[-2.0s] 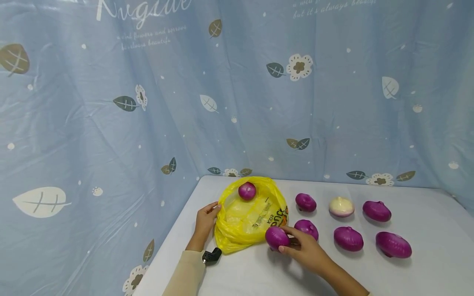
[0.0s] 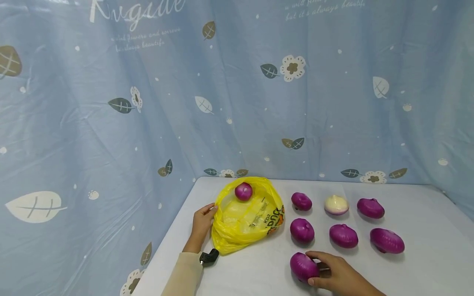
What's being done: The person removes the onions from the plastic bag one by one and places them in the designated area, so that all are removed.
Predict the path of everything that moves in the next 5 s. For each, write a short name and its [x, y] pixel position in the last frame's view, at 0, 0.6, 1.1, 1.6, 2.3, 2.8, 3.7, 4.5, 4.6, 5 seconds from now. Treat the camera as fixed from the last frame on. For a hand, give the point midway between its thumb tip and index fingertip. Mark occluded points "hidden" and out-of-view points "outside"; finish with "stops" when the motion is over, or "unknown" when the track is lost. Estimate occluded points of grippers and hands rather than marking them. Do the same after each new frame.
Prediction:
right hand: [306, 272] [305, 273] [305, 273] [305, 274] [300, 258] [285, 231] [254, 202] [243, 191] [242, 191] [239, 193]

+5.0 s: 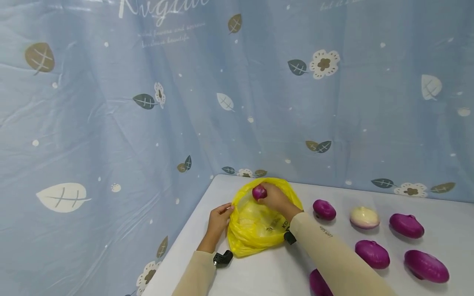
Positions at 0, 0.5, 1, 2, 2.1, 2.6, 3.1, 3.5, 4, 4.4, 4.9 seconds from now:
purple onion: [260, 193] [256, 197] [256, 197] [267, 202] [269, 203] [274, 206] [278, 209] [281, 209] [288, 210] [295, 212] [303, 214]
right hand: [257, 195] [254, 198] [256, 199] [266, 201] [267, 201] [272, 204] [276, 207] [280, 206] [286, 208] [293, 209] [302, 211]

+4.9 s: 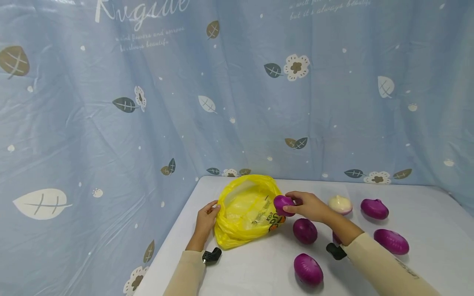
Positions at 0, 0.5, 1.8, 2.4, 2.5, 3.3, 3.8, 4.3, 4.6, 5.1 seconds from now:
purple onion: [284, 206] [291, 208] [311, 219] [322, 227] [323, 228] [336, 243] [345, 255] [355, 266] [359, 272] [362, 277]
right hand: [284, 204] [290, 207] [313, 217] [325, 224] [326, 225] [339, 243] [350, 252] [358, 264] [361, 271] [365, 278]

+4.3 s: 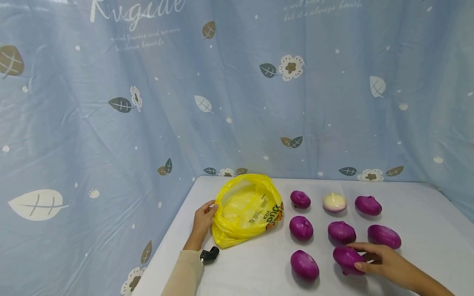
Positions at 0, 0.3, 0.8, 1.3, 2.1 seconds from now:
purple onion: [350, 261] [353, 267] [357, 272] [358, 274] hidden
right hand: [353, 259] [356, 265] [360, 272] [359, 275] unknown

